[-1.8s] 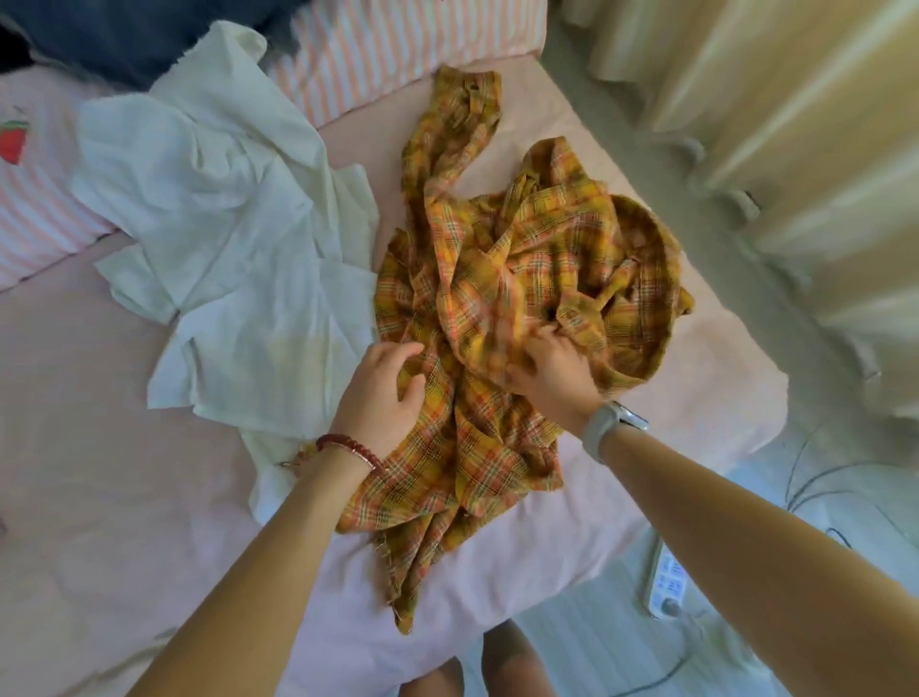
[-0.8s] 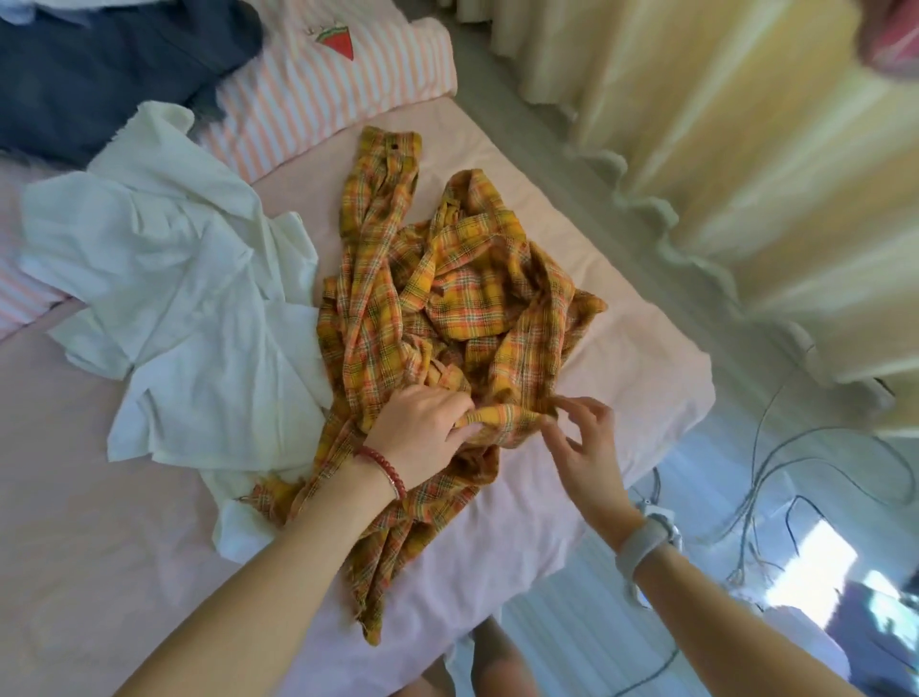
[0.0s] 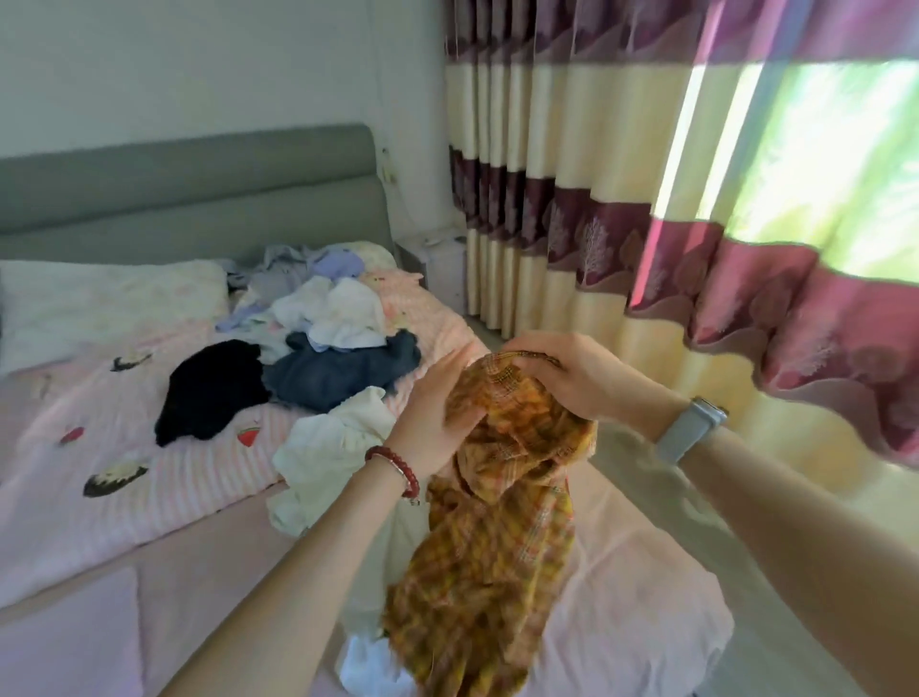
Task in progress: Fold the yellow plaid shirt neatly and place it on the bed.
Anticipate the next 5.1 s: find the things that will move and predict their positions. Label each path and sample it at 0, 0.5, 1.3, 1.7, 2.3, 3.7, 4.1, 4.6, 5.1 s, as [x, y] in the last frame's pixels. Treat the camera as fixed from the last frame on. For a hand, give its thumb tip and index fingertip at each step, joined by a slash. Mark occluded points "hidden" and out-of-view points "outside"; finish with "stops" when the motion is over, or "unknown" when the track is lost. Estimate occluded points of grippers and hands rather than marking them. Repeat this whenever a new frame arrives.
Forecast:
yellow plaid shirt: [495, 503] [463, 547] outside outside [300, 512] [375, 544] [393, 555] [384, 579] [386, 576]
left hand: [484, 401]/[475, 344] [354, 237]/[334, 240] unknown
right hand: [512, 351]/[492, 348] [673, 112]/[631, 89] outside/[914, 56] outside [312, 289]/[322, 273] [558, 443]/[550, 430] [517, 546]/[516, 556] [509, 651]/[519, 662] [568, 620]/[569, 621]

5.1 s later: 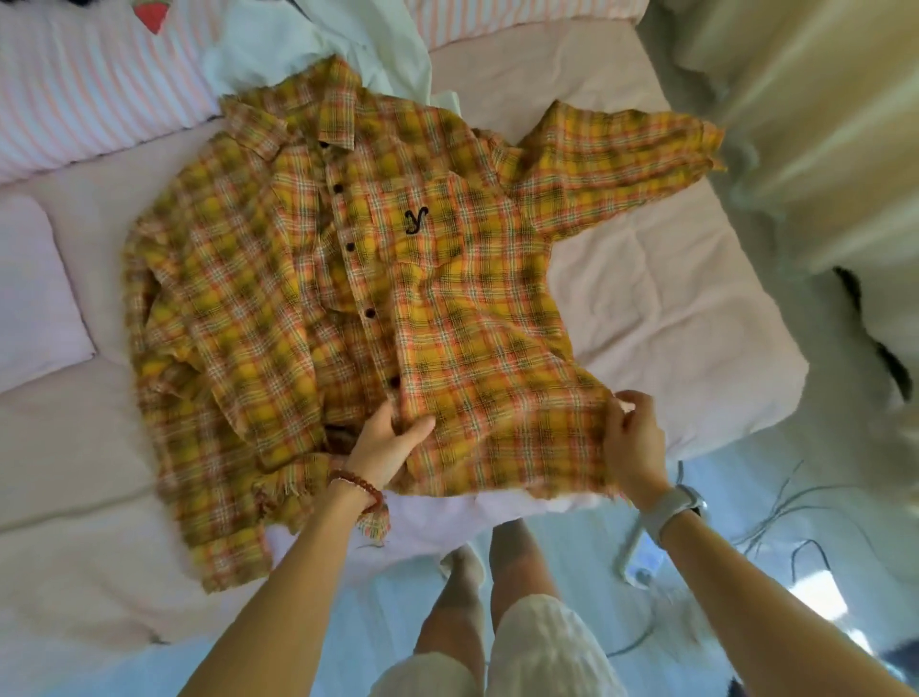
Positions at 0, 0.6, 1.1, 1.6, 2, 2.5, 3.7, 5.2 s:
yellow plaid shirt: [373, 295] [365, 319] [344, 331] [345, 341] [354, 338] [353, 331] [352, 327] [374, 342]
left hand: [431, 410]/[420, 402] [334, 489]/[294, 454] [265, 550]/[249, 524] [237, 623]/[221, 608] [240, 655]/[235, 620] [269, 508]/[254, 525] [379, 515]/[369, 482] [393, 618]/[399, 582]
right hand: [613, 399]/[612, 396] [522, 472]/[512, 429] [327, 526]/[317, 490] [355, 489]/[365, 471] [373, 489]/[364, 504] [388, 449]/[377, 417] [429, 518]/[444, 517] [454, 593]/[448, 577]

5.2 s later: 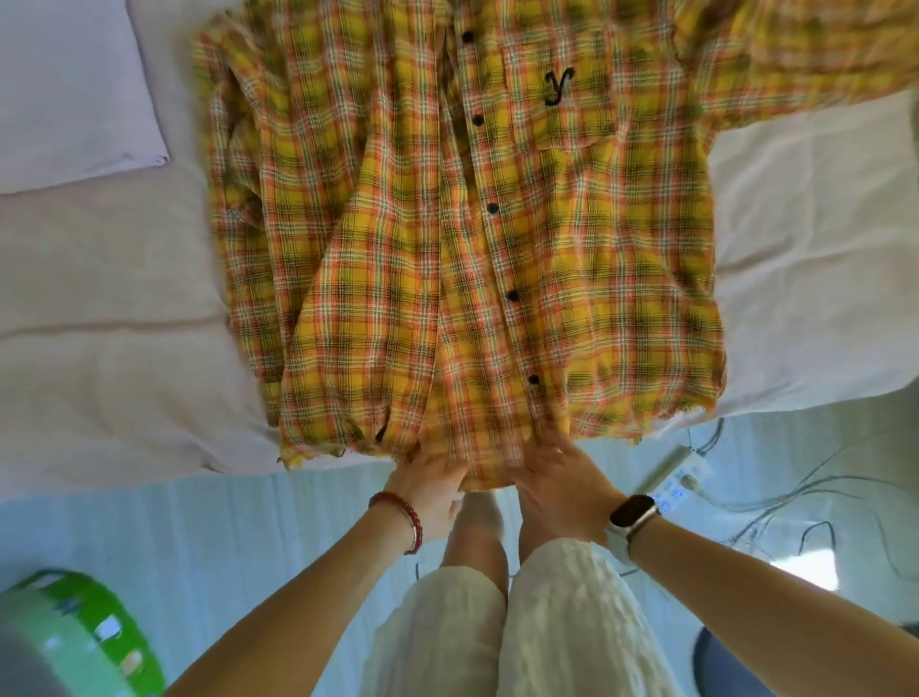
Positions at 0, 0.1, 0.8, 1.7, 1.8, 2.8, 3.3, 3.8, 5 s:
yellow plaid shirt: [481, 208] [481, 208] [479, 214] [481, 198] [482, 192] [475, 155] [472, 144] [473, 144] [572, 103]
left hand: [455, 493]/[460, 463] [462, 498]/[462, 482] [408, 389]/[398, 388] [457, 379]/[457, 379] [441, 346]/[442, 336] outside outside [571, 70]/[576, 15] outside
right hand: [522, 483]/[512, 469] [515, 478]/[498, 466] [555, 389]/[552, 369] [530, 396]/[512, 383] [533, 356]/[515, 338] outside outside [687, 36]/[686, 14] outside

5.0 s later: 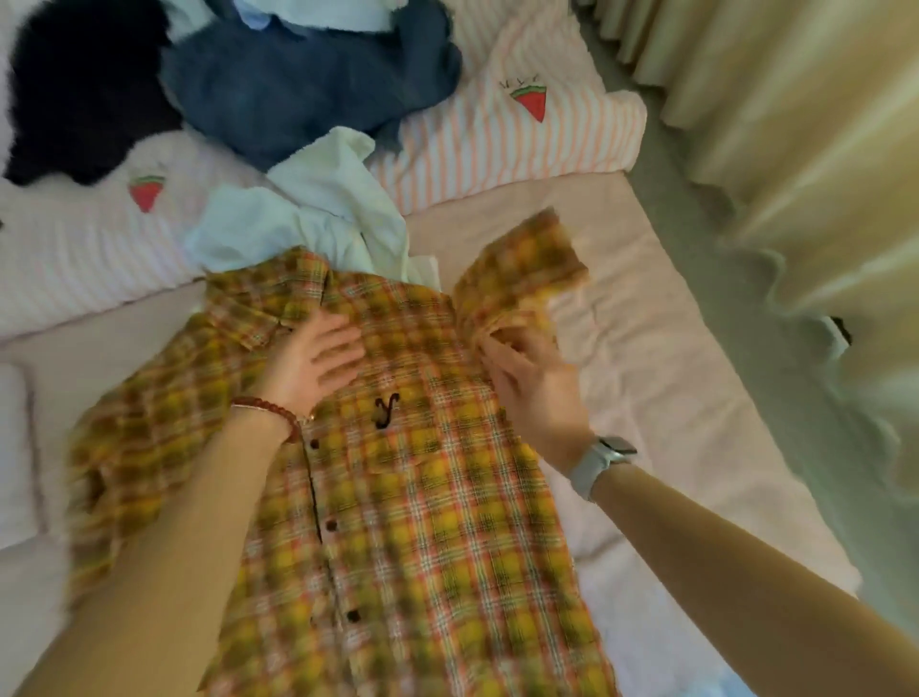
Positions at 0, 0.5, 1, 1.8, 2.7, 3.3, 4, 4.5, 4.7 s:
yellow plaid shirt: [345, 503] [319, 533] [265, 558] [318, 515] [318, 509] [259, 542] [207, 574] [201, 583] [275, 555]
left hand: [322, 307]/[350, 319] [247, 545]/[236, 536] [124, 597]/[108, 611] [329, 389]/[325, 370] [241, 509]/[230, 480] [43, 658]/[46, 673] outside [40, 599]/[47, 550] [160, 519]/[174, 471]
right hand: [491, 355]/[481, 339] [336, 614]/[311, 577] [345, 569]/[340, 519] [412, 440]/[421, 400] [335, 536]/[344, 487] [148, 694]/[153, 634] [15, 688]/[58, 677] [121, 642]/[188, 581] [318, 593]/[339, 540]

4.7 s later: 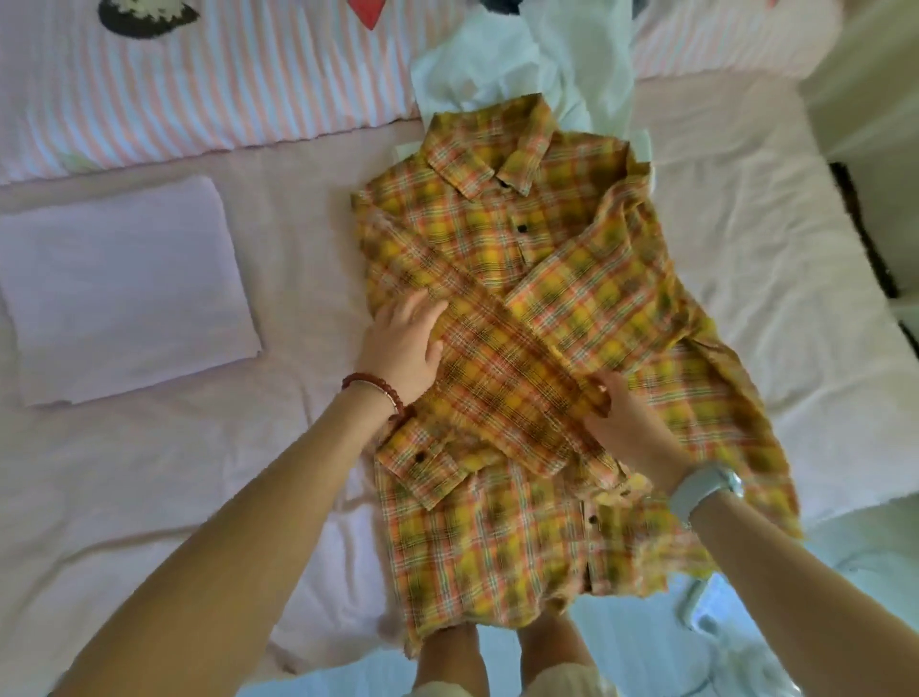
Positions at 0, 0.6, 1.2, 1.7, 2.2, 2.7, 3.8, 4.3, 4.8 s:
yellow plaid shirt: [546, 374] [564, 371] [554, 354] [541, 329] [543, 317] [591, 412] [587, 426] [585, 422] [591, 320]
left hand: [436, 333]/[440, 293] [532, 368]/[514, 321] [578, 362]/[552, 313] [431, 204]/[400, 172] [442, 150]/[430, 183] [460, 417]/[471, 393] [439, 305]/[409, 320] [435, 329]/[421, 316] [414, 230]/[401, 211]
right hand: [582, 409]/[586, 371] [678, 396]/[689, 409] [621, 380]/[605, 350] [599, 172]/[608, 130] [576, 148]/[586, 155] [693, 338]/[677, 334] [632, 281]/[642, 273] [655, 264]/[660, 260] [744, 190]/[749, 179]

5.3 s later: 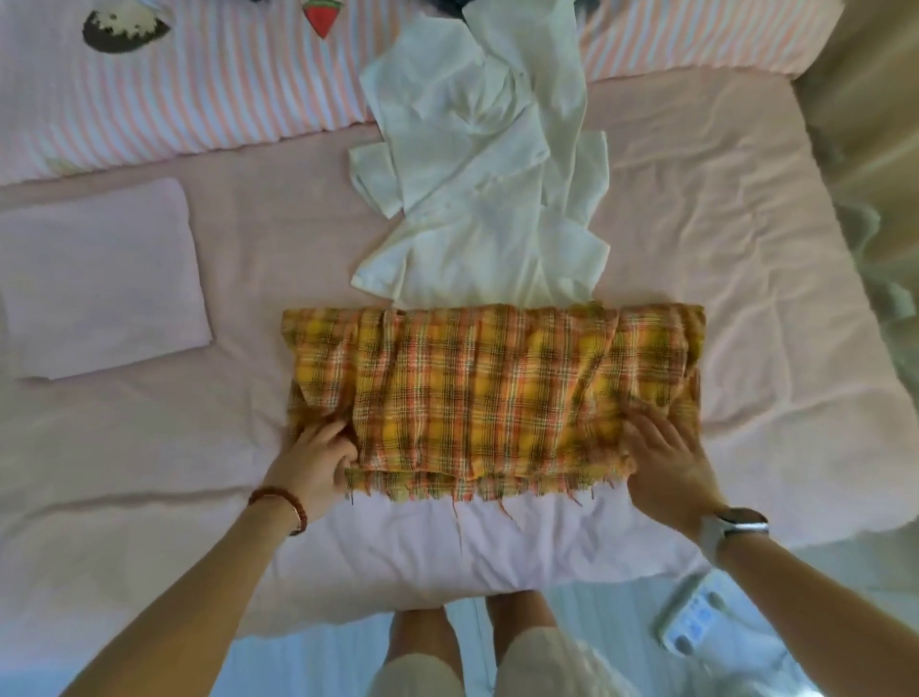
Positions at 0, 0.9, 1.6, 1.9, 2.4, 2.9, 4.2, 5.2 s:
yellow plaid shirt: [492, 398] [482, 390] [482, 383] [481, 383] [485, 389] [484, 394] [502, 381] [506, 386]
left hand: [337, 464]/[350, 456] [271, 308]/[279, 317] [296, 417]/[303, 429] [300, 430]/[303, 439] [276, 412]/[255, 395] [534, 393]/[527, 337] [596, 380]/[588, 306] [603, 438]/[608, 370]
right hand: [641, 471]/[626, 439] [458, 378]/[458, 336] [462, 387]/[466, 347] [465, 385]/[465, 346] [477, 375]/[479, 344] [655, 338]/[679, 328] [719, 434]/[708, 423] [682, 359]/[683, 370]

